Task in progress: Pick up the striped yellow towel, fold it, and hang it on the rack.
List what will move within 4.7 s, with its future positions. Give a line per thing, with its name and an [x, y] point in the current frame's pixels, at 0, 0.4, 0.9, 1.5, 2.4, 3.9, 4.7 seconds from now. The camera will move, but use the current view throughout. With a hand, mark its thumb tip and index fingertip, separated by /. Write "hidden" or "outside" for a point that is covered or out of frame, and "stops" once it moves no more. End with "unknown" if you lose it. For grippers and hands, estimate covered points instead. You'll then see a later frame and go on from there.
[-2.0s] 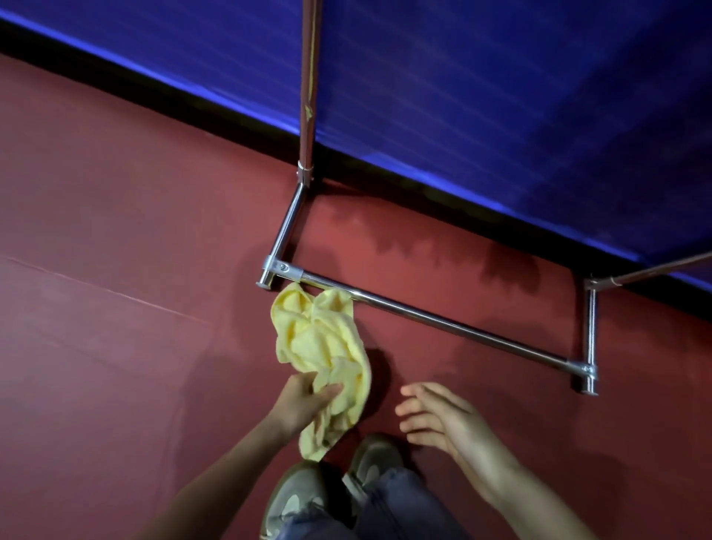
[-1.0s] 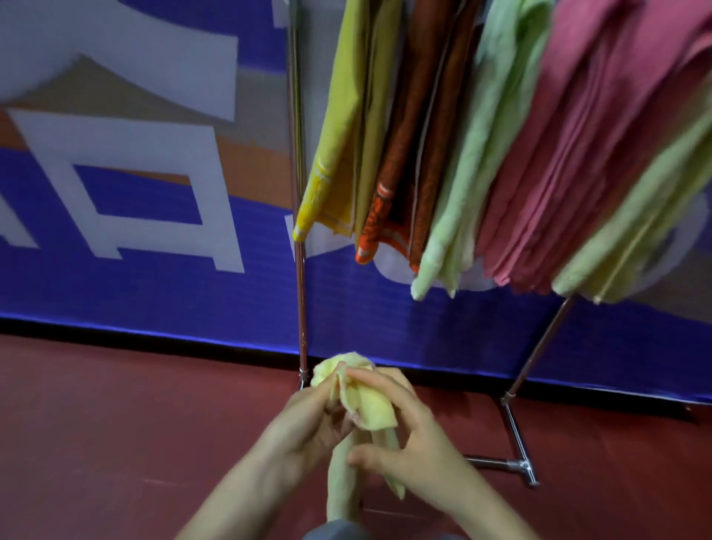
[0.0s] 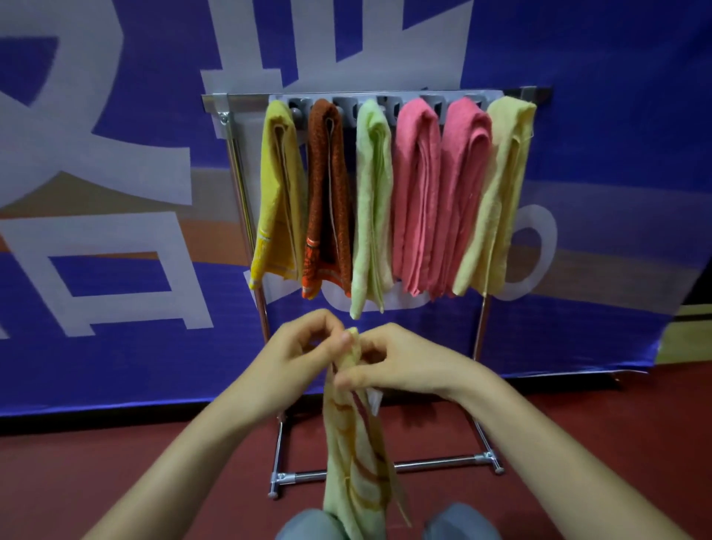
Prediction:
striped yellow towel: [356, 457] [346, 394] [334, 412] [386, 432] [364, 413] [375, 390] [366, 372]
left hand: [357, 335]/[346, 353] [295, 201]/[297, 223] [242, 271]/[246, 289] [373, 336]/[374, 344] [357, 332]/[364, 334] [344, 283]/[335, 286] [352, 269]/[360, 262]
right hand: [330, 382]/[339, 383] [369, 360]/[364, 375] [408, 337]/[415, 358] [386, 297]/[374, 327] [394, 370]/[400, 379] [417, 277]/[431, 279] [391, 303]/[397, 275]

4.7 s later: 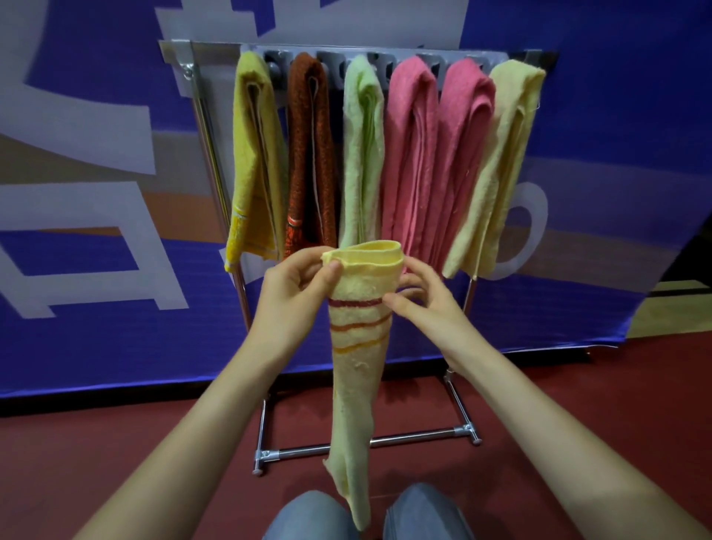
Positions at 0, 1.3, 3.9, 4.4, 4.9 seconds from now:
striped yellow towel: [356, 373] [326, 349] [256, 116] [228, 41] [234, 40]
left hand: [341, 260]/[351, 254] [270, 209]/[256, 185] [271, 98]/[266, 125] [233, 16]/[221, 29] [220, 8]/[232, 11]
right hand: [382, 295]/[389, 264] [357, 369]/[355, 369] [259, 48]/[260, 116] [242, 11]/[253, 56] [258, 18]/[245, 9]

